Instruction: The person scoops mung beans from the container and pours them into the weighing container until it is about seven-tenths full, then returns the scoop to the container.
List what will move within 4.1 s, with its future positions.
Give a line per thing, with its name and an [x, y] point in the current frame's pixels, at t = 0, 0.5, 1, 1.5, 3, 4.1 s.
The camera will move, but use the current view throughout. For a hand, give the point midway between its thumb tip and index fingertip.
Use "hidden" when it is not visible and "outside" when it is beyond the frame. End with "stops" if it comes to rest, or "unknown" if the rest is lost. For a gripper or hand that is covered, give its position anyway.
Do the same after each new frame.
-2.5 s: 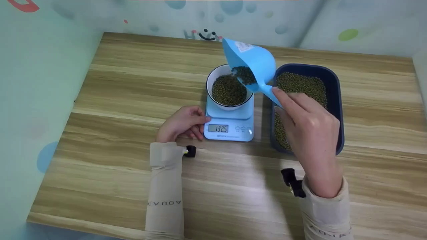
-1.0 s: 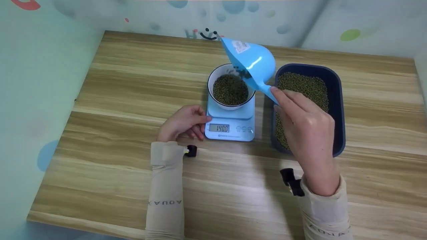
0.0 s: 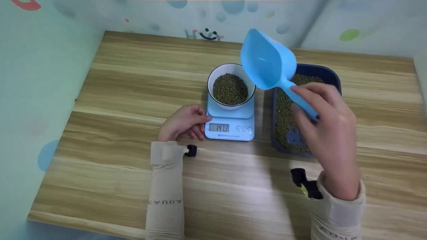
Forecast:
light blue plastic scoop: [273, 67] [307, 69] [337, 113] [335, 117] [323, 114] [326, 112]
right hand: [293, 92] [338, 91] [371, 93] [366, 92] [335, 116] [340, 119]

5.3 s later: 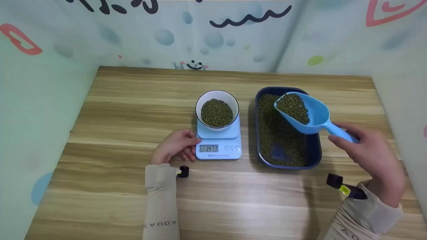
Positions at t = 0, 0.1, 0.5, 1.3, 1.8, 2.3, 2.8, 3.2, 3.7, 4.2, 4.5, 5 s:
light blue plastic scoop: [310, 116] [310, 115] [301, 111] [269, 105] [254, 107] [253, 107] [250, 105] [251, 103] [242, 104] [240, 103] stops
right hand: [329, 127] [330, 126] [322, 124] [292, 118] [274, 119] [271, 119] [267, 118] [266, 117] [258, 119] [256, 119] stops

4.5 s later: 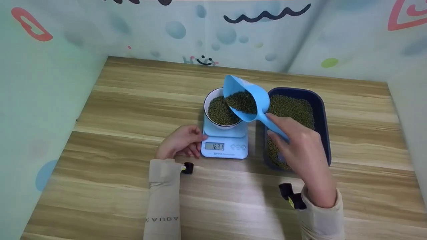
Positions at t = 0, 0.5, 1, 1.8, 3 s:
light blue plastic scoop: [252, 102] [249, 101] [250, 101] [245, 100] [260, 87]
right hand: [267, 120] [266, 120] [264, 119] [260, 119] [275, 114]

